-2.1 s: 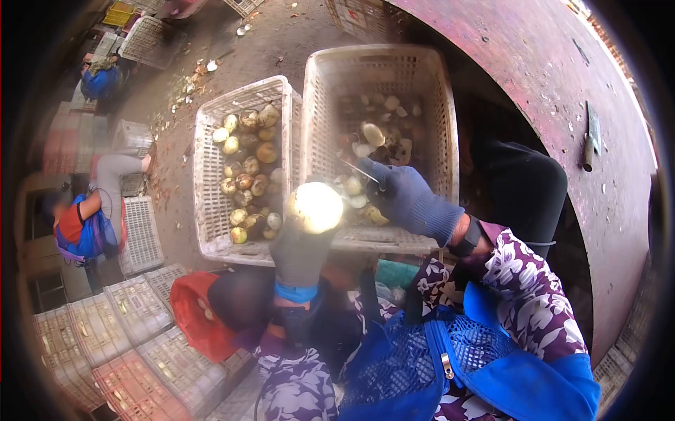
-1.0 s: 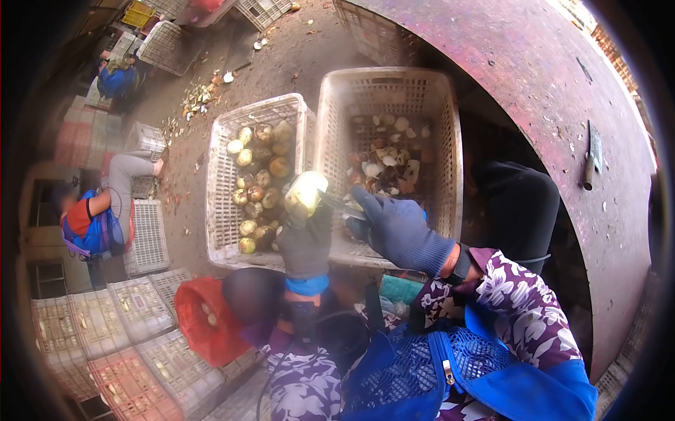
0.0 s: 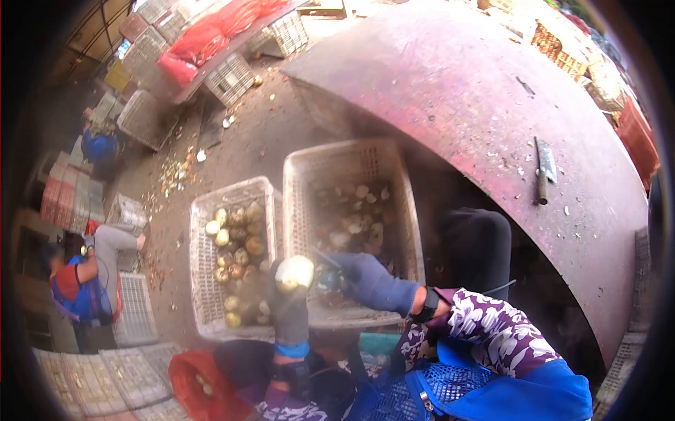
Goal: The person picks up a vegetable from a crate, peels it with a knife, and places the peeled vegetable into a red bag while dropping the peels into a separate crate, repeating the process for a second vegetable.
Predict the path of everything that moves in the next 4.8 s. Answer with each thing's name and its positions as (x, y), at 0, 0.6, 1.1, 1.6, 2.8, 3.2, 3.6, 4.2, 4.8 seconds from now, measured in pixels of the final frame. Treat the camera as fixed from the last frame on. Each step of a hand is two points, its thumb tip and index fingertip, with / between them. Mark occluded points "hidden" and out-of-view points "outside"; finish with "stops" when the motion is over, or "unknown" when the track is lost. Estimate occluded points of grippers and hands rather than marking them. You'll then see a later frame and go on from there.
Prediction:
curved peeling knife: (328, 260) (319, 259) (317, 265) (319, 282) (315, 276) (340, 225) (330, 255) (317, 287) (329, 277)
pale yellow-green onion: (294, 274) (306, 284) (304, 290) (304, 297) (305, 290) (302, 286) (296, 286) (290, 287) (297, 292)
left hand: (304, 288)/(281, 261) (311, 299)/(295, 270) (306, 303)/(301, 277) (306, 311)/(299, 281) (290, 295)/(298, 274) (289, 291)/(295, 271) (296, 291)/(287, 274) (274, 291)/(284, 269) (296, 298)/(291, 275)
right hand: (328, 280)/(324, 259) (333, 291)/(316, 280) (334, 294)/(315, 285) (333, 301)/(313, 282) (328, 295)/(323, 281) (336, 256)/(330, 254) (332, 274)/(337, 257) (343, 288)/(332, 272) (341, 289)/(337, 282)

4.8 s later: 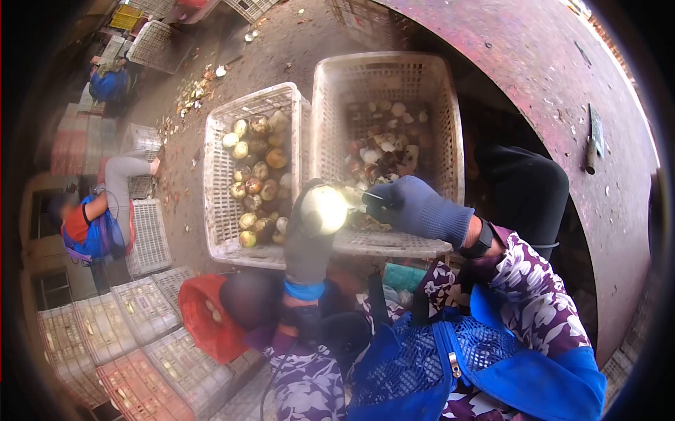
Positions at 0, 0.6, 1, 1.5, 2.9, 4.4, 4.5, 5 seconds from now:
curved peeling knife: (364, 194) (357, 203) (371, 177) (383, 132) (351, 210) (363, 167) (366, 160) (361, 177)
pale yellow-green onion: (324, 209) (324, 218) (327, 220) (347, 226) (320, 200) (347, 214) (342, 205) (328, 199)
left hand: (323, 216)/(318, 188) (323, 226)/(312, 189) (326, 232)/(322, 189) (356, 244)/(341, 188) (342, 212)/(310, 179) (363, 235)/(335, 188) (353, 226)/(327, 185) (342, 212)/(322, 178)
right hand: (377, 210)/(373, 201) (376, 216)/(371, 208) (367, 205)/(351, 183) (378, 176)/(377, 168) (378, 212)/(364, 191) (367, 203)/(362, 201) (365, 200)/(362, 197) (358, 204)/(358, 198)

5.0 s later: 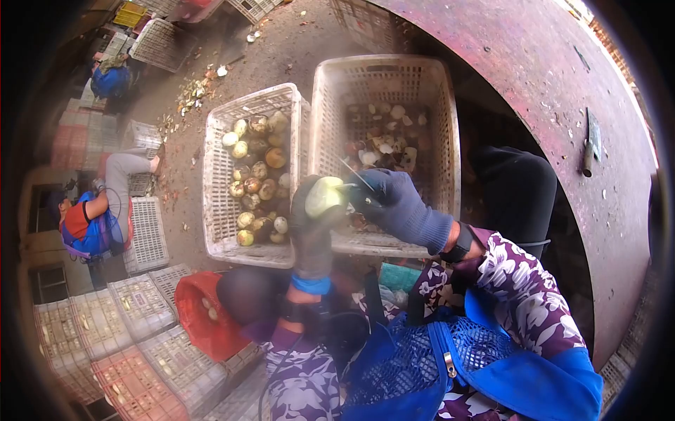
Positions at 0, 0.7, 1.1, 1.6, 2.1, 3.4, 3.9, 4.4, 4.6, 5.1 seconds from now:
curved peeling knife: (358, 176) (387, 135) (394, 129) (427, 105) (410, 111) (354, 174) (369, 145) (390, 133) (414, 110) (405, 114)
pale yellow-green onion: (325, 197) (326, 203) (325, 205) (299, 199) (286, 201) hidden hidden hidden hidden hidden
large pale onion peel: hidden (354, 181) (357, 178) (367, 142) (359, 142) (345, 218) (336, 201) (327, 185) (323, 179) hidden
left hand: (339, 210)/(320, 177) (325, 222)/(317, 177) (312, 217)/(314, 184) (276, 204)/(303, 181) (251, 207)/(293, 182) (337, 229)/(327, 195) (338, 221)/(342, 213) (326, 209)/(326, 203) (298, 183)/(300, 176) (381, 248)/(381, 244)
right hand: (355, 202)/(355, 196) (369, 178)/(364, 181) (371, 171)/(365, 180) (401, 135)/(387, 140) (387, 140)/(379, 141) (358, 206)/(356, 211) (370, 181)/(373, 193) (380, 164)/(378, 170) (393, 146)/(384, 140) (384, 147)/(375, 145)

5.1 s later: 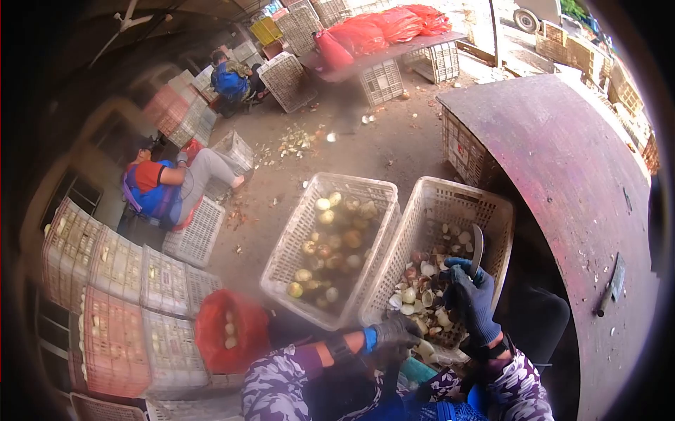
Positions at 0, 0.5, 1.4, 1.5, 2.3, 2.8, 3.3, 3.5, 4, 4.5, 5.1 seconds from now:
curved peeling knife: (477, 248) (444, 249) (477, 249) (478, 249) (475, 251) (476, 251) (498, 251) (497, 248) (494, 240) (492, 231) (482, 244)
left hand: (419, 340)/(419, 338) (186, 104)/(185, 104) (329, 254)/(334, 240) (333, 257)/(339, 243) (369, 281)/(377, 273) (380, 280)/(388, 276) (618, 205)/(601, 142) unknown
right hand: (456, 267)/(450, 264) (426, 270)/(422, 265) (459, 271)/(450, 267) (459, 272)/(452, 266) (454, 275)/(448, 271) (456, 274)/(450, 270) (478, 257)/(470, 255) (473, 259)/(468, 255) (455, 270)/(447, 269) (452, 271)/(443, 269) (462, 261)/(452, 260)

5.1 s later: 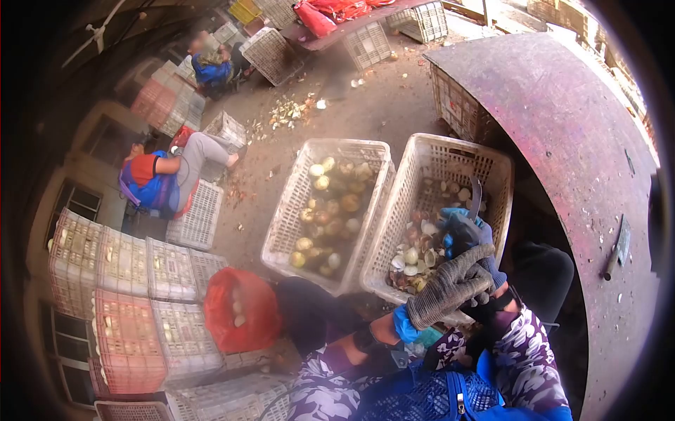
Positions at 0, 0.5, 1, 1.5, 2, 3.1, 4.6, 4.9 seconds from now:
curved peeling knife: (476, 197) (465, 201) (472, 197) (504, 194) (488, 187) (483, 189) (524, 123) (444, 217)
left hand: (486, 282)/(489, 250) (480, 286)/(481, 253) (493, 271)/(499, 231) (340, 236)/(338, 225) (315, 211)/(311, 206) (369, 187)/(359, 178) (406, 252)/(398, 236) (396, 250)/(394, 232)
right hand: (456, 216)/(446, 215) (448, 219)/(436, 218) (456, 222)/(445, 222) (485, 206)/(471, 204) (475, 204)/(462, 210) (470, 201)/(457, 215) (492, 146)/(478, 135) (431, 236)/(427, 236)

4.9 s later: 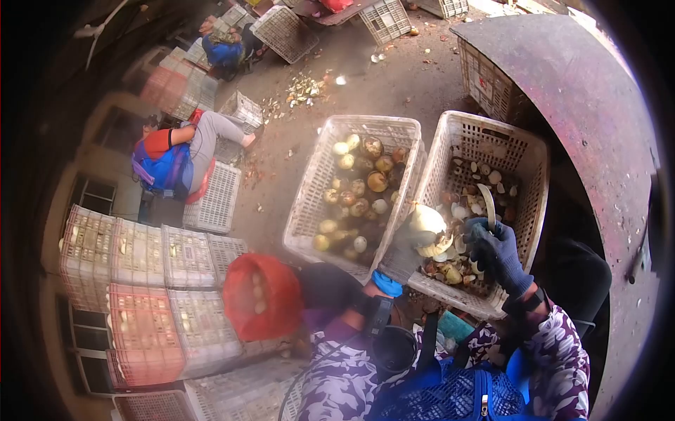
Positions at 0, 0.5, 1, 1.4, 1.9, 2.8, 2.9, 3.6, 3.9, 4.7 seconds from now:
curved peeling knife: (488, 205) (472, 201) (470, 204) (445, 234) (451, 245) (468, 228) (458, 231) (457, 246) (480, 230) (477, 223)
yellowish onion with brown skin: (427, 225) (451, 230) (447, 231) (446, 236) (452, 248) (448, 234) (452, 236) (457, 248) (462, 261) (467, 256)
left hand: (436, 241)/(433, 219) (469, 247)/(450, 208) (454, 243)/(452, 222) (459, 256)/(450, 223) (464, 267)/(455, 231) (462, 259)/(448, 212) (466, 262)/(452, 213) (469, 268)/(460, 232) (475, 284)/(469, 245) (466, 273)/(463, 226)
right hand: (475, 226)/(469, 226) (469, 217)/(461, 230) (465, 234)/(462, 234) (465, 246)/(466, 220) (471, 245)/(467, 228) (473, 245)/(471, 219) (475, 250)/(474, 216) (480, 249)/(476, 220) (496, 237)/(490, 214) (475, 243)/(468, 251)

